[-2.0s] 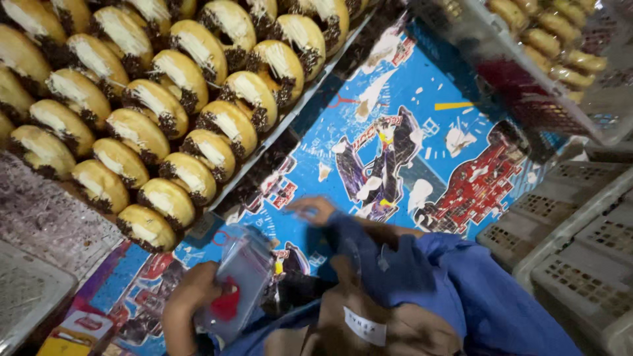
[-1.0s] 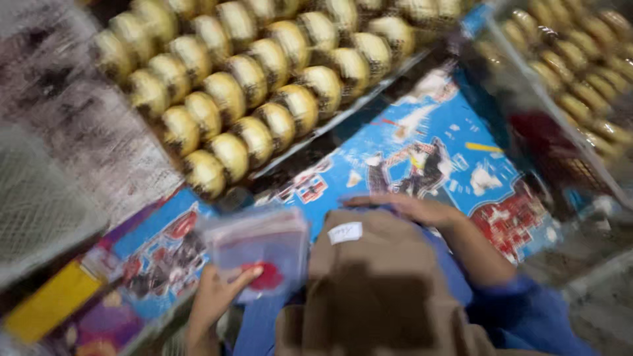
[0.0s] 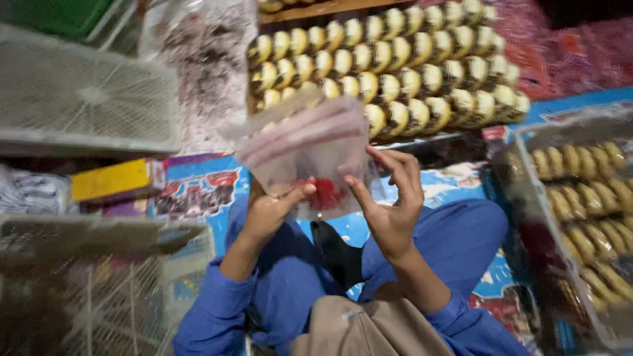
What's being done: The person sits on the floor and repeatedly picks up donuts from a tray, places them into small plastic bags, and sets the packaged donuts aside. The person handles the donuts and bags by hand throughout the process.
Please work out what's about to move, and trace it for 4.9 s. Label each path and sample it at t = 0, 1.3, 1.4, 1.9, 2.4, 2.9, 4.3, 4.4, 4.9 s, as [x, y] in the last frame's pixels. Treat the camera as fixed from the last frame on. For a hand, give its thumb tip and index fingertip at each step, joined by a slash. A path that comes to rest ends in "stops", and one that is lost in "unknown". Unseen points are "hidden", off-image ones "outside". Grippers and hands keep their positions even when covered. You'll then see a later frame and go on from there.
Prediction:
thick stack of clear plastic bags: [309, 158] [309, 174] [309, 174] [306, 173] [306, 174] [305, 173] [313, 174] [313, 175] [314, 184]
left hand: [311, 188]/[313, 182] [321, 203]/[323, 200] [323, 204]/[323, 202] [323, 204]/[318, 195] [323, 204]/[322, 199] [323, 204]/[320, 195] [315, 203]/[305, 191] [301, 205]/[302, 192] [317, 205]/[308, 192]
right hand: [351, 175]/[370, 151] [352, 185]/[357, 179] [351, 185]/[355, 181] [349, 188]/[349, 185] [348, 193]/[343, 185] [348, 197]/[337, 186] [335, 190]/[340, 190] [331, 192]/[337, 186] [350, 187]/[348, 178]

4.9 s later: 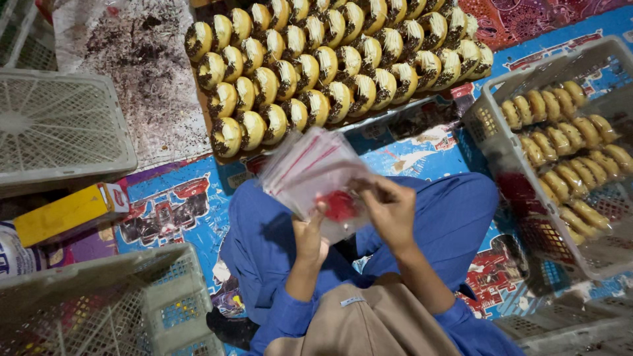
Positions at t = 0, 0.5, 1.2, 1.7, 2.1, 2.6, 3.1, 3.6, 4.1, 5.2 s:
thick stack of clear plastic bags: [318, 184] [290, 200] [266, 216] [270, 221] [274, 224] [282, 224] [304, 216] [303, 215] [306, 214] [262, 228]
thin stack of clear plastic bags: hidden [368, 179] [353, 186] [354, 186] [355, 184] [353, 183] [352, 179] [352, 179] [352, 179] [356, 191]
left hand: [322, 205]/[311, 190] [296, 215]/[286, 204] [264, 225]/[253, 217] [267, 230]/[261, 224] [271, 231]/[265, 225] [280, 233]/[274, 227] [306, 232]/[299, 226] [309, 230]/[302, 225] [312, 230]/[306, 226] [263, 238]/[253, 233]
right hand: [361, 188]/[358, 179] [389, 165]/[390, 164] [364, 179]/[375, 166] [345, 197]/[377, 161] [341, 195]/[373, 164] [342, 195]/[366, 166] [322, 215]/[330, 197] [332, 210]/[336, 201] [337, 206]/[338, 201] [377, 175]/[378, 167]

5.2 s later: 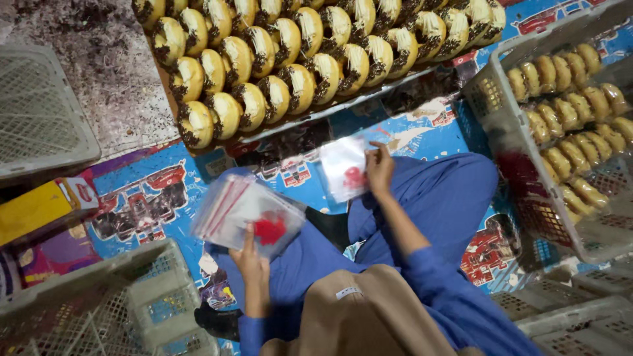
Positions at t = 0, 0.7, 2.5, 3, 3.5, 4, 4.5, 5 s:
thick stack of clear plastic bags: [249, 216] [381, 166] hidden hidden hidden hidden hidden hidden
thin stack of clear plastic bags: [348, 168] hidden [349, 130] [343, 170] [344, 174] [343, 159] stops
clear plastic bag with red logo: hidden hidden hidden hidden hidden [347, 178] [342, 203] [360, 162]
left hand: [251, 227]/[240, 220] [373, 165]/[363, 154] [384, 153]/[387, 150] [349, 191]/[335, 167] [343, 189]/[334, 175] [350, 172]/[348, 172] [344, 191]/[349, 194] [382, 198]/[385, 183]
right hand: [371, 150]/[372, 140] [404, 180]/[401, 173] unknown

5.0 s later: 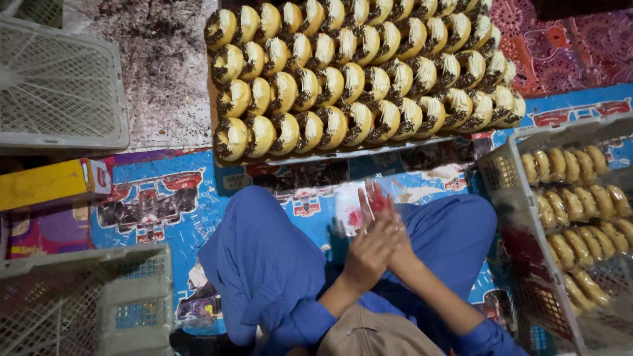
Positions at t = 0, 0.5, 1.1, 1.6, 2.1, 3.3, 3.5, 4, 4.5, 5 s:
donut with cream and chocolate sprinkles: [231, 138] [231, 138] [237, 145] [311, 222] [343, 223] [388, 230] [393, 240] [343, 251] [357, 214] [329, 253]
clear plastic bag with red logo: [378, 206] [312, 215] [206, 225] [276, 213] [326, 220] [394, 218] [398, 232] [347, 246] [358, 213] [330, 254]
left hand: [394, 246]/[400, 231] [268, 227]/[284, 179] [173, 236]/[188, 212] [244, 219]/[256, 189] [288, 215]/[303, 189] [379, 219]/[381, 216] [376, 217]/[383, 213] [330, 240]/[333, 229] [346, 252]/[311, 222] [296, 221]/[301, 226]
right hand: [360, 219]/[362, 192] [302, 238]/[291, 209] [231, 166]/[238, 122] [306, 246]/[321, 208] [342, 255]/[362, 216] [385, 188]/[385, 172] [392, 204]/[389, 185] [420, 219]/[421, 215] [347, 231]/[360, 188] [343, 203]/[335, 215]

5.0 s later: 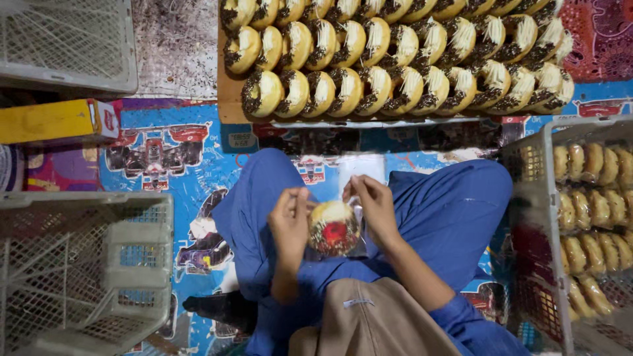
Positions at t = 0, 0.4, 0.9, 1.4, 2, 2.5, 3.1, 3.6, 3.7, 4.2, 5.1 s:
donut with cream and chocolate sprinkles: [333, 227] [286, 176] [318, 149] stops
donut with cream and chocolate sprinkles: [262, 94] [262, 94] [262, 94] [262, 94] [262, 94] [262, 94] [268, 100] [319, 178] [332, 180] [370, 222] [328, 197]
clear plastic bag with red logo: [333, 229] [286, 178] [318, 149] stops
clear plastic bag with red logo: hidden hidden hidden [359, 184] [388, 167] [313, 181] [238, 175] [309, 175] [325, 175] [369, 218] [328, 197]
left hand: [303, 191]/[308, 196] [265, 200]/[265, 200] [310, 159]/[306, 162] [354, 168]/[345, 158] [403, 199]/[411, 174] [280, 176]/[297, 153] [206, 182]/[229, 154] [287, 176]/[296, 134] [309, 176]/[316, 131] [353, 188]/[356, 173] [315, 196]/[319, 178]
right hand: [355, 179]/[345, 190] [319, 186]/[317, 191] [368, 168]/[367, 162] [372, 188]/[372, 184] [375, 188]/[369, 164] [298, 220]/[287, 184] [263, 124]/[279, 80] [319, 210]/[342, 165] [332, 208]/[355, 165] [384, 222]/[376, 212] [485, 204]/[495, 193]

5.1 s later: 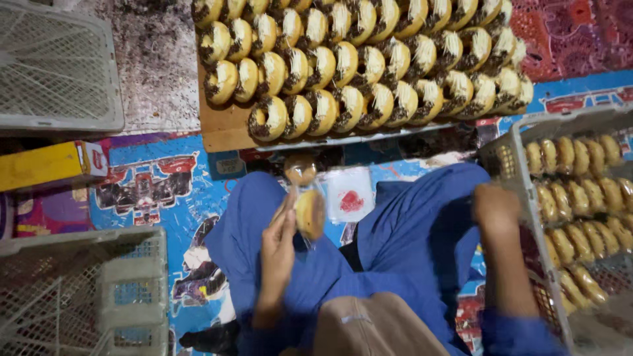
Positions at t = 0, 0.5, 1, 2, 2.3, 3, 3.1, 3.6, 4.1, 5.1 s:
donut with cream and chocolate sprinkles: [310, 213] [331, 232] [304, 222] [298, 171] stops
donut with cream and chocolate sprinkles: [267, 119] [267, 119] [267, 119] [267, 119] [267, 119] [267, 119] [267, 119] [254, 133] [312, 195] [350, 252]
clear plastic bag with red logo: [310, 213] [329, 237] [304, 218] [298, 171] stops
clear plastic bag with red logo: hidden hidden hidden hidden [341, 207] [313, 200] [284, 192] [235, 189] [280, 197] [348, 246]
left hand: [295, 213]/[298, 195] [291, 220]/[297, 206] [270, 198]/[274, 199] [288, 184]/[267, 171] [331, 198]/[310, 184] [283, 194]/[301, 168] [262, 181]/[282, 171] [208, 196]/[222, 174] [252, 195]/[261, 172] [319, 211]/[331, 204]
right hand: [462, 204]/[469, 192] [326, 236]/[331, 197] [325, 182]/[324, 191] [344, 192]/[345, 188] [351, 210]/[351, 203] [308, 235]/[301, 195] [277, 241]/[271, 199] [277, 161]/[272, 103] [321, 224]/[344, 162] [338, 231]/[332, 220]

